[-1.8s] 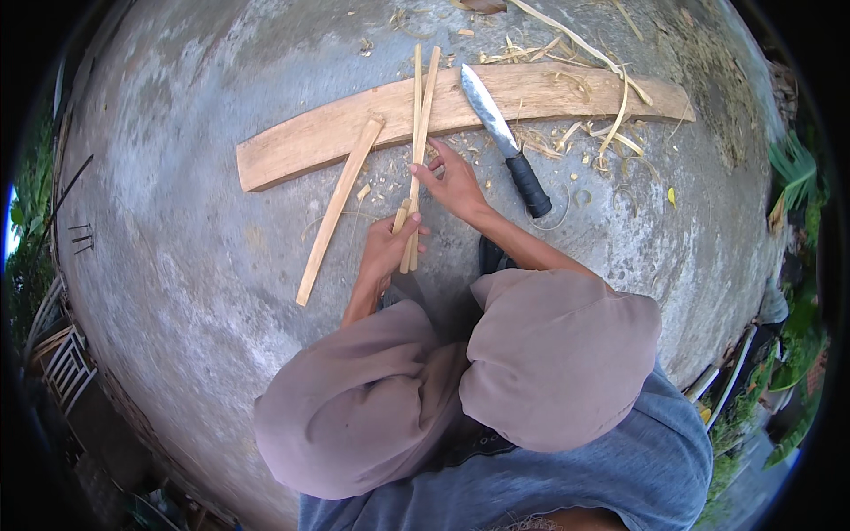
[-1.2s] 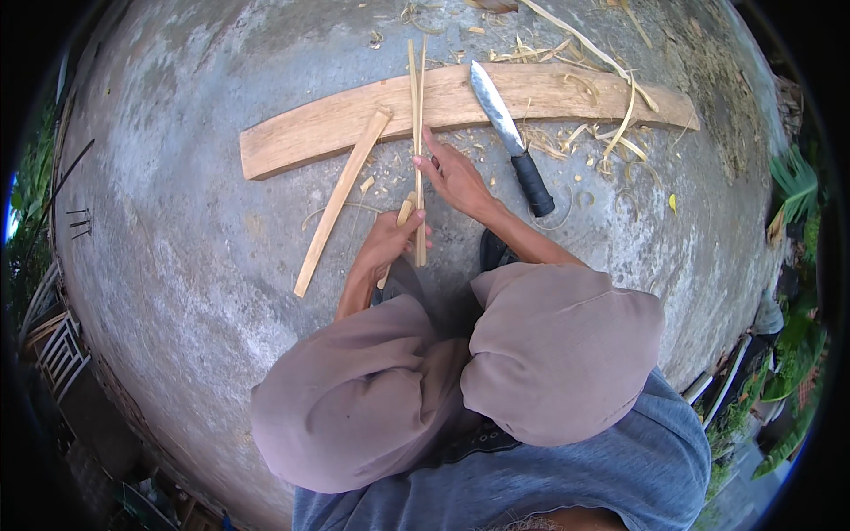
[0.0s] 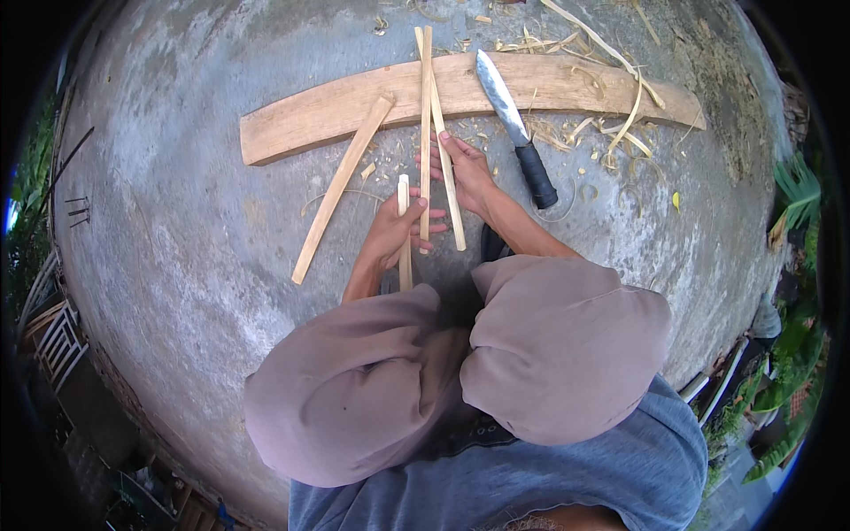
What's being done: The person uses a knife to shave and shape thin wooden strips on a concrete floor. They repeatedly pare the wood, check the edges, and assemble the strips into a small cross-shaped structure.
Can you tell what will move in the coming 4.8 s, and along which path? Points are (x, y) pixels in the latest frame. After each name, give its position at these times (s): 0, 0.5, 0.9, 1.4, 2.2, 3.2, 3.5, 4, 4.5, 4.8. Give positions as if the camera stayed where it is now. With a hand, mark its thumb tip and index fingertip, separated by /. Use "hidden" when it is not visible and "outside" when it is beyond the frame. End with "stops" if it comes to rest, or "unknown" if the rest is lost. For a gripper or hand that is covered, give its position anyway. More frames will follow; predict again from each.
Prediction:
knife with black handle: (517, 131) (517, 131) (517, 131) (517, 131) (517, 131) (510, 117) (520, 114) (482, 95) (491, 94) (480, 101)
long thin tan wooden strip: (425, 139) (438, 139) (431, 134) (425, 144) (430, 160) (408, 164) (414, 172) (412, 157) (408, 159) (404, 162)
long thin pale wooden strip: (441, 138) (446, 136) (447, 138) (437, 143) (440, 161) (429, 159) stops
pair of short wooden strips: (405, 232) (412, 235) (412, 232) (406, 233) (348, 220) (332, 247) stops
left hand: (426, 199)/(426, 195) (439, 202)/(439, 201) (433, 198)/(430, 196) (431, 202)/(432, 197) (365, 215)/(355, 209) (399, 178)/(399, 191) (407, 182)/(402, 192) (406, 163)/(396, 174) stops
right hand: (442, 133)/(428, 140) (448, 132)/(442, 132) (448, 142)/(445, 141) (438, 147)/(437, 130) (429, 173)/(430, 167) (511, 162)/(523, 127) (520, 159)/(536, 140) (498, 141)/(513, 137) (502, 132)/(513, 137) (496, 139)/(519, 135)

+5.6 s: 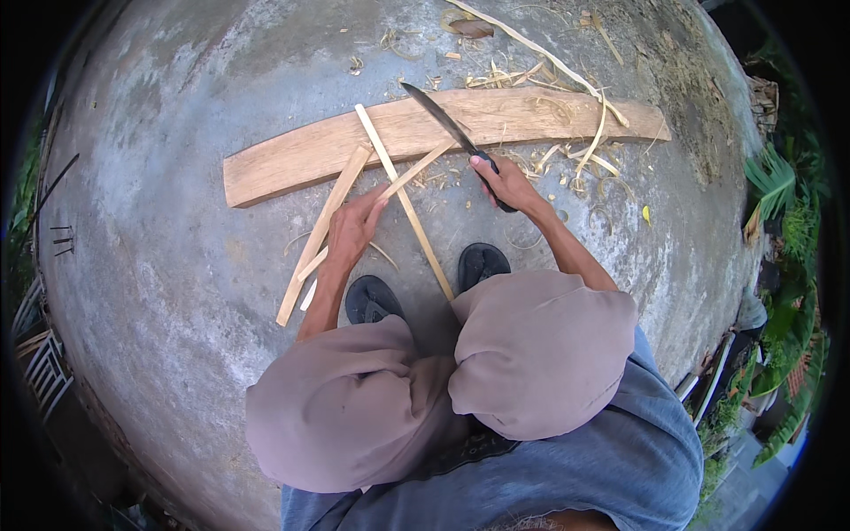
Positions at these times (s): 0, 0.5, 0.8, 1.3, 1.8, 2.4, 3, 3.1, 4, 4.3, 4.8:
knife with black handle: (462, 141) (486, 118) (457, 136) (465, 132) (462, 108) (455, 143) (478, 106) (464, 135) (451, 143) (465, 119) (498, 145)
long thin tan wooden strip: (380, 200) (387, 196) (381, 200) (386, 197) (378, 197) (381, 199) (376, 202) (374, 202) (375, 204) (374, 206) (357, 244)
left hand: (384, 201)/(385, 195) (383, 199)/(382, 197) (383, 200)/(382, 197) (387, 199)/(386, 196) (380, 200)/(379, 197) (384, 198)/(382, 189) (380, 203)/(381, 193) (380, 203)/(381, 194) (379, 205)/(384, 192) (379, 208)/(384, 195) (360, 250)/(353, 238)
right hand: (471, 163)/(482, 177) (481, 165)/(491, 156) (469, 168)/(481, 181) (475, 162)/(484, 173) (467, 156)/(473, 161) (464, 173)/(481, 180) (473, 163)/(479, 164) (469, 168)/(481, 170) (464, 172)/(476, 173) (467, 167)/(475, 176) (497, 181)/(507, 191)

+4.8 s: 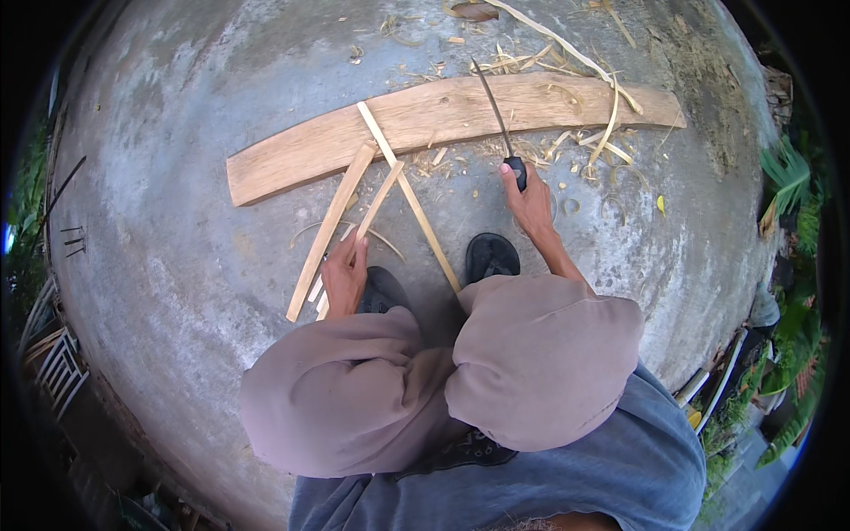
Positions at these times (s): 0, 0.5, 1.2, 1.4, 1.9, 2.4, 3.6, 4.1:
knife with black handle: (503, 130) (494, 132) (498, 147) stops
long thin tan wooden strip: (360, 235) (345, 201) (365, 183) (362, 183) (365, 183) (369, 182) (368, 166) (385, 209)
long thin pale wooden strip: (408, 192) (408, 192) (388, 160) (380, 172) (369, 181) (370, 184) (368, 167) (385, 208)
left hand: (363, 241)/(356, 229) (338, 167)/(354, 164) (354, 152)/(361, 144) (347, 151)/(356, 150) (349, 153)/(360, 151) (350, 152)/(360, 151) (371, 153)/(383, 157) (389, 209)/(383, 194)
right hand: (503, 167)/(514, 177) (496, 169)/(518, 160) (396, 177)/(382, 172) (388, 182)/(374, 180) (383, 191)/(365, 194) (383, 191)/(365, 201) (389, 203)/(371, 206) (482, 193)/(488, 160)

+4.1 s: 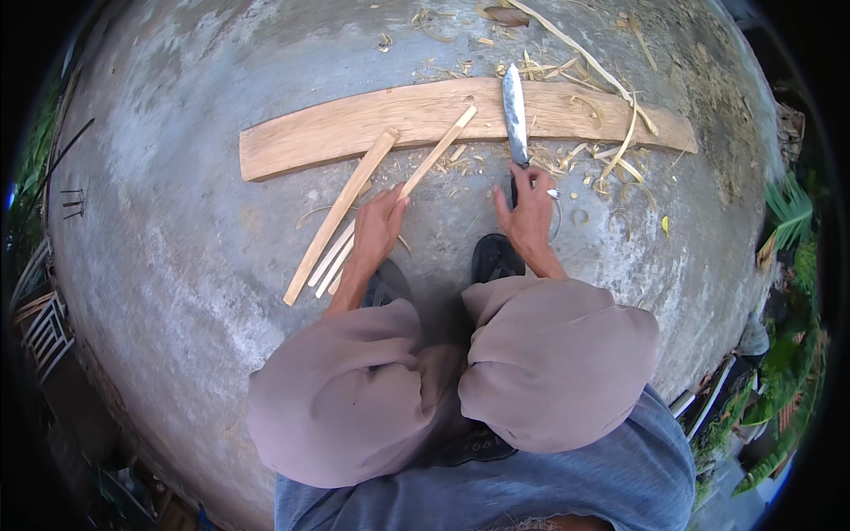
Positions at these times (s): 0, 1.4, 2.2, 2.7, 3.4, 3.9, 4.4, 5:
knife with black handle: (518, 143) (474, 131) (476, 102) (478, 107) (475, 127) (463, 108) (470, 127) (477, 116)
long thin tan wooden strip: (398, 198) (390, 176) (390, 180) (391, 179) (394, 189) (390, 188) stops
long thin pale wooden strip: (400, 196) (391, 179) (391, 182) (392, 181) (396, 190) (391, 189) stops
left hand: (402, 198)/(398, 183) (385, 186)/(396, 166) (384, 189)/(397, 168) (384, 188)/(397, 167) (402, 189)/(402, 178) (397, 182)/(392, 195) (397, 182)/(386, 193) (393, 183)/(383, 193)
right hand: (496, 192)/(507, 160) (484, 153)/(499, 168) (485, 149)/(492, 160) (488, 142)/(493, 159) (484, 148)/(490, 172) (474, 139)/(486, 150) (478, 141)/(486, 161) (481, 147)/(484, 164)

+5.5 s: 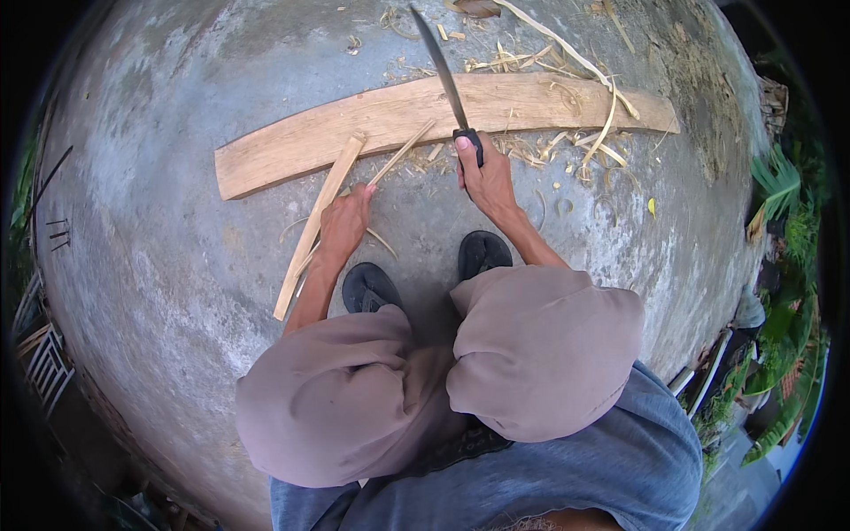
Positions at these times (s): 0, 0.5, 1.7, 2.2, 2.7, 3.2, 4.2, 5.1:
knife with black handle: (454, 101) (448, 123) (435, 130) (429, 128) (439, 125) (437, 119) (448, 104) (454, 99)
left hand: (373, 189)/(364, 199) (371, 187)/(363, 199) (368, 189)/(366, 214) (366, 187)/(365, 212) (369, 187)/(367, 211) (369, 181)/(365, 204) (373, 191)/(370, 176) (371, 191)/(368, 177)
right hand: (457, 142)/(462, 155) (453, 146)/(464, 159) (450, 163)/(469, 165) (447, 164)/(462, 165) (451, 159)/(464, 167) (449, 152)/(467, 159) stops

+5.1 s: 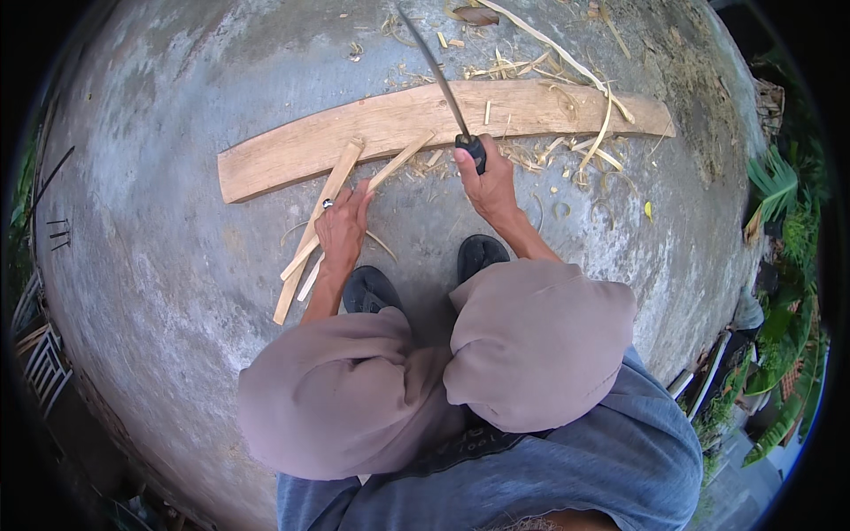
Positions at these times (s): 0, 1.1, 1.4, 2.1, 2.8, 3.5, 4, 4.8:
knife with black handle: (452, 104) (440, 131) (447, 105) (450, 139) (426, 124) (449, 92) (439, 107) (432, 129)
left hand: (369, 195)/(366, 181) (373, 193)/(369, 180) (370, 196)/(366, 181) (372, 193)/(368, 181) (366, 181)/(374, 199) (362, 184)/(369, 203) (364, 183)/(371, 202) (365, 194)/(363, 191)
right hand: (450, 152)/(463, 153) (449, 160)/(466, 165) (450, 151)/(458, 160) (452, 159)/(460, 182) (439, 154)/(456, 158) (439, 149)/(450, 151) (445, 150)/(454, 155) (444, 157)/(455, 174)

